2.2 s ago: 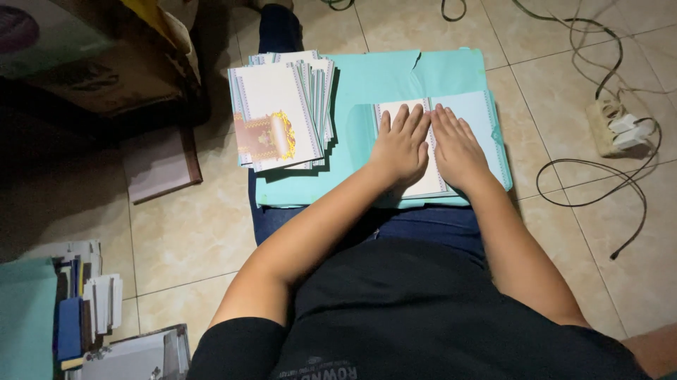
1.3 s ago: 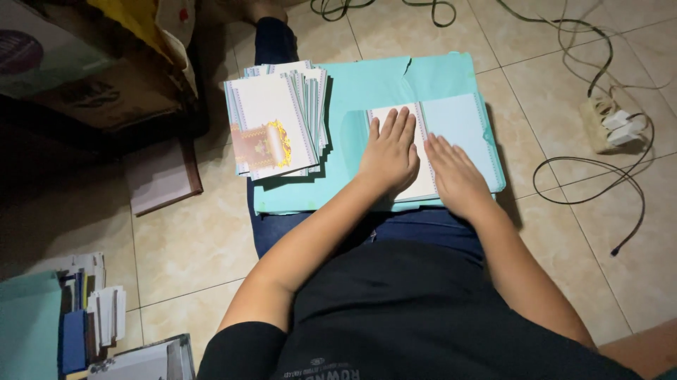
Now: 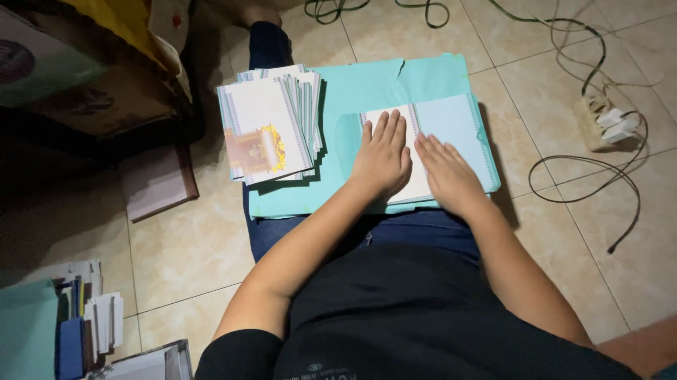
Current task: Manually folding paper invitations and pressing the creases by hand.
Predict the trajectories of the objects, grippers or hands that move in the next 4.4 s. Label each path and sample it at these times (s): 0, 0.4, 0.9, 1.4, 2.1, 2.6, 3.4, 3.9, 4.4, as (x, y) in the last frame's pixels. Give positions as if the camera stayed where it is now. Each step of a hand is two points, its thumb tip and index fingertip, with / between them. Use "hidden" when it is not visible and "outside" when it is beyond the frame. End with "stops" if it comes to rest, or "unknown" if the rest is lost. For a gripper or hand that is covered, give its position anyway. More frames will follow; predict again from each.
teal and cream paper invitation: (387, 158) (385, 156) (382, 155) (388, 159) (393, 155) (421, 131) (379, 155) stops
left hand: (407, 150)/(402, 120) (407, 148)/(403, 118) (411, 153)/(408, 122) (410, 126)/(410, 100) (404, 117)/(400, 100) (407, 152)/(411, 135) (396, 147)/(393, 122) (391, 147)/(387, 118) (396, 139)/(392, 108)
right hand: (431, 165)/(416, 142) (422, 131)/(411, 107) (424, 150)/(418, 125) (435, 182)/(423, 156) (427, 171)/(435, 142) (470, 154)/(473, 136) (406, 172)/(401, 160) (426, 179)/(406, 152) (411, 148)/(401, 122)

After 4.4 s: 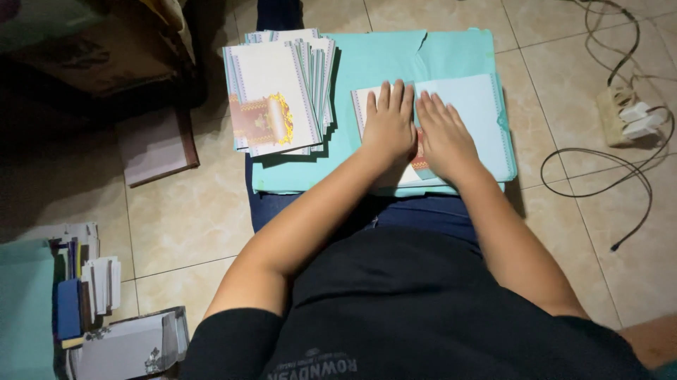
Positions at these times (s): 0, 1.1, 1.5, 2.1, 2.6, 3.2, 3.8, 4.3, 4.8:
left hand: (410, 120)/(409, 87) (406, 140)/(404, 106) (412, 105)/(412, 75) (405, 138)/(400, 106) (401, 148)/(408, 111) (418, 140)/(417, 135) (411, 137)/(408, 103) (409, 113)/(405, 84) (399, 121)/(396, 89)
right hand: (425, 130)/(418, 102) (424, 112)/(410, 87) (437, 170)/(429, 136) (435, 164)/(426, 136) (434, 163)/(443, 120) (449, 145)/(422, 138) (433, 165)/(419, 136) (430, 164)/(418, 135) (415, 120)/(407, 96)

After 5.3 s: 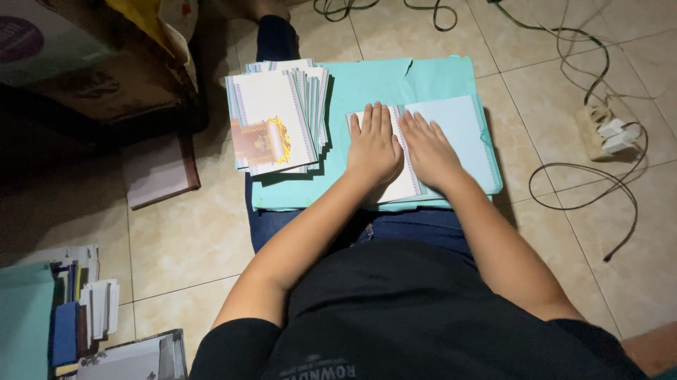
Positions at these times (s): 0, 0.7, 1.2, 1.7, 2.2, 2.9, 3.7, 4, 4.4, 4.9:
teal and cream paper invitation: (386, 154) (384, 155) (385, 154) (389, 152) (391, 155) (386, 153) (388, 153) (392, 155) (380, 162) (357, 133)
left hand: (395, 139)/(384, 110) (394, 140)/(393, 112) (403, 141)/(401, 115) (403, 144)/(394, 115) (405, 127)/(405, 102) (392, 128)/(390, 102) (406, 154)/(399, 124) (419, 173)/(422, 141) (426, 210)/(413, 179) (335, 158)/(355, 121)
right hand: (412, 141)/(401, 120) (410, 138)/(402, 116) (416, 157)/(408, 135) (422, 169)/(414, 146) (424, 161)/(417, 138) (417, 155)/(409, 132) (425, 174)/(419, 148) (446, 146)/(428, 148) stops

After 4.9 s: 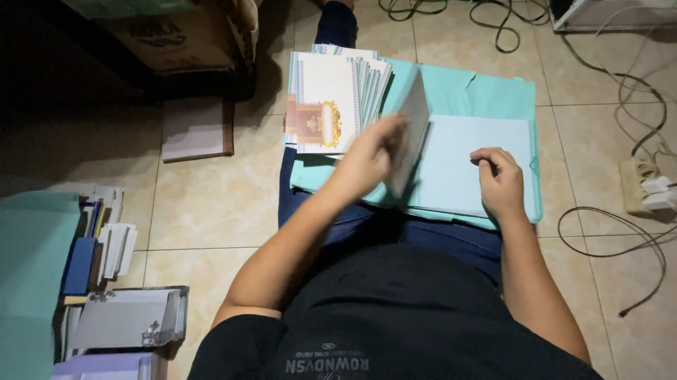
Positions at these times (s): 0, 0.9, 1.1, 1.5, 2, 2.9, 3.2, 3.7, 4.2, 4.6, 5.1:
teal and cream paper invitation: (408, 132) (327, 102) stops
teal and cream paper invitation: (463, 167) (463, 167) (470, 162) (485, 162) (481, 153) (491, 150) (454, 160) stops
left hand: (381, 153)/(409, 120) (442, 190)/(467, 149) (459, 186)/(471, 160) (462, 189)/(477, 166) (468, 160)/(472, 159) (465, 167)/(464, 152) (454, 153)/(441, 105) (466, 156)/(470, 129) (462, 145)/(464, 119) stops
right hand: (484, 162)/(470, 161) (473, 172)/(470, 163) (493, 188)/(521, 174) (526, 189)/(549, 170) (467, 200)/(479, 175) (480, 185)/(488, 158) (472, 188)/(475, 161) (478, 164)/(474, 137) (480, 183)/(471, 157) (476, 159)/(470, 132) (477, 144)/(477, 120)

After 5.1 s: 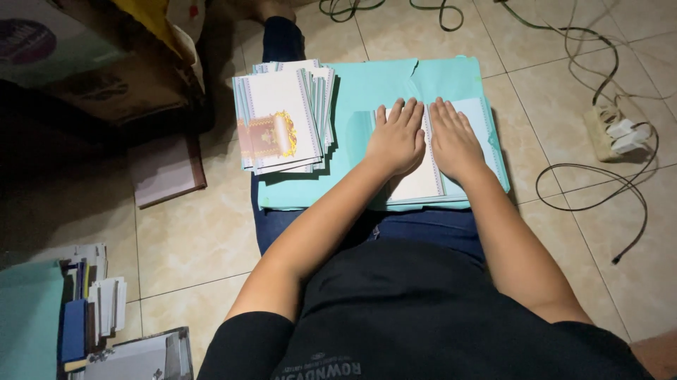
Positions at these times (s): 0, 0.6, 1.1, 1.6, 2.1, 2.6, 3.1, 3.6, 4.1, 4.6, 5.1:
left hand: (421, 130)/(420, 104) (422, 131)/(417, 104) (422, 131)/(418, 105) (419, 128)/(417, 103) (418, 130)/(414, 103) (418, 129)/(414, 104) (420, 131)/(421, 106) (427, 122)/(434, 101) (426, 155)/(429, 127) (429, 130)/(430, 103) (420, 127)/(419, 103)
right hand: (437, 129)/(434, 105) (435, 126)/(426, 102) (431, 155)/(433, 126) (441, 171)/(442, 143) (429, 143)/(434, 116) (429, 137)/(434, 111) (436, 178)/(437, 148) (445, 153)/(439, 129) (441, 139)/(436, 114) (447, 171)/(442, 144) (442, 158)/(432, 133)

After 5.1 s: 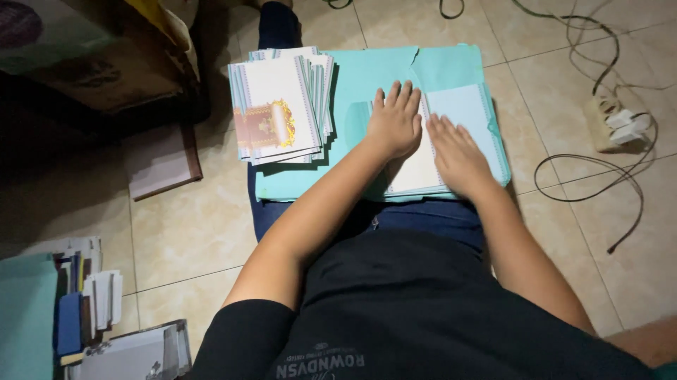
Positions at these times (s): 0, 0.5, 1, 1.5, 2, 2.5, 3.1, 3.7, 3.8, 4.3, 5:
teal and cream paper invitation: (398, 145) (397, 140) (405, 141) (434, 135) (405, 138) (393, 147) stops
left hand: (417, 116)/(416, 91) (419, 116)/(415, 89) (418, 110)/(421, 89) (439, 143)/(458, 103) (398, 130)/(376, 81) (409, 144)/(407, 117) (399, 137)/(397, 107) (398, 136)/(394, 105) (397, 137)/(394, 107) (406, 122)/(409, 94) (413, 135)/(413, 105)
right hand: (439, 148)/(428, 122) (434, 116)/(429, 91) (433, 175)/(445, 137) (473, 152)/(474, 148) (437, 159)/(442, 137) (427, 172)/(415, 154) (429, 166)/(412, 138) (428, 171)/(413, 142) (422, 146)/(407, 120) (429, 173)/(421, 144) (430, 169)/(423, 141)

